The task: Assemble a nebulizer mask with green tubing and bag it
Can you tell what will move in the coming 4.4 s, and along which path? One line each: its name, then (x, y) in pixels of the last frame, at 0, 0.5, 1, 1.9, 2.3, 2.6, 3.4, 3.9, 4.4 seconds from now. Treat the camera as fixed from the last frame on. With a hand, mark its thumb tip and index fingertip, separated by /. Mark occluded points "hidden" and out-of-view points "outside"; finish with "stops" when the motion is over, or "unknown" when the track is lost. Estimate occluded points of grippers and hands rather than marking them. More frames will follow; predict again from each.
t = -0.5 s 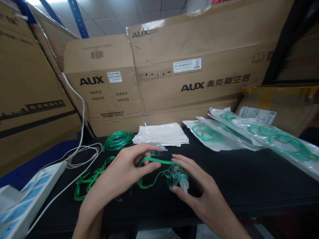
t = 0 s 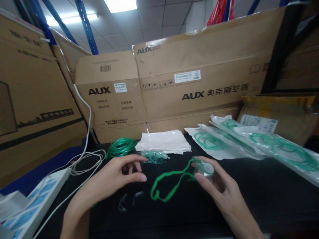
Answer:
clear nebulizer mask with green strap: (201, 170) (192, 172) (197, 179) (192, 175) (197, 171) (196, 174) (189, 179) (188, 179) (200, 176)
coil of green tubing: (122, 146) (122, 146) (122, 146) (122, 146) (122, 146) (122, 146) (121, 143) (106, 130) (121, 109)
left hand: (148, 173)/(147, 161) (173, 170)/(178, 167) (186, 176)/(191, 178) (184, 181)/(189, 184) (162, 164)/(163, 175) (131, 139)/(129, 145) (125, 134)/(122, 133) (110, 118)/(107, 118) (118, 95)/(123, 97)
right hand: (194, 172)/(194, 161) (196, 171)/(186, 167) (208, 178)/(186, 164) (197, 175)/(186, 164) (199, 166)/(189, 160) (196, 170)/(185, 167) (184, 179)/(175, 177) (184, 181)/(174, 180) (195, 168)/(189, 175)

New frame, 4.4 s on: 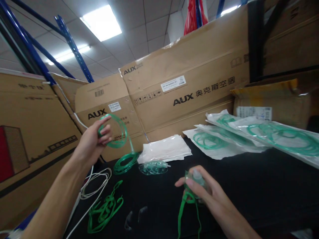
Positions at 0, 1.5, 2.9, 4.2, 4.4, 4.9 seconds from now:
clear nebulizer mask with green strap: (193, 183) (209, 213) (193, 184) (203, 209) stops
coil of green tubing: (113, 131) (187, 190) (169, 201) (166, 192) (167, 193) (168, 191)
left hand: (108, 119)/(114, 120) (166, 196)/(173, 197) (178, 211)/(181, 209) (171, 211)/(177, 210) (172, 212)/(179, 211) (179, 211)/(184, 209)
right hand: (186, 176)/(185, 183) (206, 221)/(191, 207) (180, 197)/(186, 189) (190, 216)/(189, 211) stops

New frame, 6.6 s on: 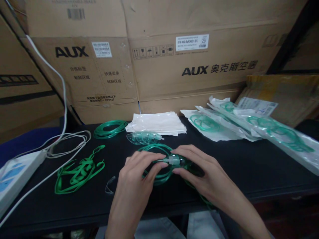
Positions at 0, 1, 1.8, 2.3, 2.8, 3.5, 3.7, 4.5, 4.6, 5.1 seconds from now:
clear nebulizer mask with green strap: (183, 163) (186, 167) (186, 168) (192, 170) (192, 171) (189, 169) (191, 172) (195, 177) (195, 178) (190, 172)
coil of green tubing: (156, 163) (157, 163) (158, 162) (159, 162) (161, 164) (159, 161) (159, 161) (164, 162) (163, 162) (162, 163)
left hand: (163, 164)/(167, 162) (162, 163)/(169, 166) (165, 163)/(168, 169) (165, 166)/(170, 165) (163, 166)/(169, 171) (167, 168)/(174, 173) (168, 167)/(175, 173) (172, 165)/(180, 169) (171, 167)/(179, 171) (167, 166)/(172, 173)
right hand: (175, 167)/(170, 156) (176, 169)/(171, 165) (175, 171)/(170, 167) (178, 172)/(175, 171) (180, 172)/(175, 170) (183, 174)/(174, 168) (183, 176)/(175, 171) (185, 168)/(185, 179) (184, 170)/(183, 179) (180, 173)/(174, 172)

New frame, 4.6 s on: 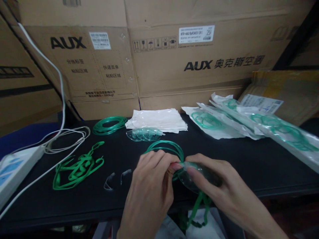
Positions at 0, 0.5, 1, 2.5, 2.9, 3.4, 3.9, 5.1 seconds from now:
clear nebulizer mask with green strap: (196, 176) (191, 170) (191, 162) (188, 175) (186, 142) (189, 147) (187, 141) (217, 126)
coil of green tubing: (164, 159) (162, 160) (162, 159) (161, 160) (163, 162) (164, 159) (166, 157) (215, 155)
left hand: (171, 164)/(180, 169) (167, 163)/(173, 170) (174, 161)/(179, 170) (170, 166)/(173, 180) (166, 155)/(172, 158) (179, 167)/(181, 160) (176, 161)/(179, 164) (182, 119)/(178, 115)
right hand: (185, 168)/(185, 176) (181, 171)/(175, 170) (188, 167)/(179, 159) (181, 168)/(175, 168) (191, 157)/(192, 148) (185, 162)/(184, 175) (189, 153)/(182, 158) (235, 136)/(208, 138)

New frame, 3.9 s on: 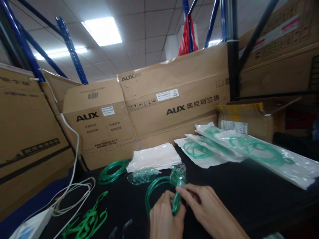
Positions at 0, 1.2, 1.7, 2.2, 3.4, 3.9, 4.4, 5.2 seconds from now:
clear nebulizer mask with green strap: (178, 177) (193, 161) (193, 162) (189, 163) (190, 157) (190, 164) (192, 163) (183, 163)
coil of green tubing: (163, 198) (197, 188) (197, 188) (194, 190) (195, 187) (195, 198) (198, 194) (190, 188)
white and clear packaging bag: (154, 157) (154, 157) (152, 158) (151, 158) (168, 149) (174, 143) (176, 150) (172, 151)
left hand: (174, 200)/(178, 204) (176, 153)/(172, 150) (175, 153)/(171, 152) (174, 152)/(170, 149) (178, 159)/(182, 151) (183, 159)/(185, 153) (185, 166)/(190, 154) (188, 169)/(194, 162)
right hand: (178, 190)/(177, 196) (201, 169)/(193, 171) (201, 168)/(192, 170) (197, 171)/(191, 163) (198, 170)/(198, 163) (195, 172)/(199, 172) (197, 171)/(202, 171) (193, 176)/(188, 169)

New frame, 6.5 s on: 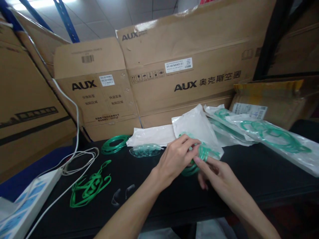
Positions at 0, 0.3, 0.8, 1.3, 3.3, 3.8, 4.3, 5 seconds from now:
clear nebulizer mask with green strap: (192, 141) (190, 139) (202, 134) (210, 140) hidden hidden hidden hidden
coil of green tubing: (194, 159) (201, 153) (211, 143) (217, 144) (241, 112) stops
white and clear packaging bag: (197, 131) (191, 128) (206, 134) (222, 143) (244, 115) stops
clear nebulizer mask without strap: hidden hidden hidden hidden hidden (145, 154) (147, 152) (175, 182)
left hand: (199, 147)/(201, 145) (198, 152)/(197, 139) (202, 156)/(204, 154) (240, 176)/(238, 175) outside/(245, 225) (140, 150)/(144, 141) (138, 151)/(144, 147) (130, 174)/(130, 175)
right hand: (192, 159)/(193, 166) (202, 154)/(201, 160) (210, 148)/(209, 149) (213, 150)/(216, 146) (185, 169)/(174, 167) (151, 147)/(148, 141) (156, 148)/(152, 147) (180, 185)/(168, 173)

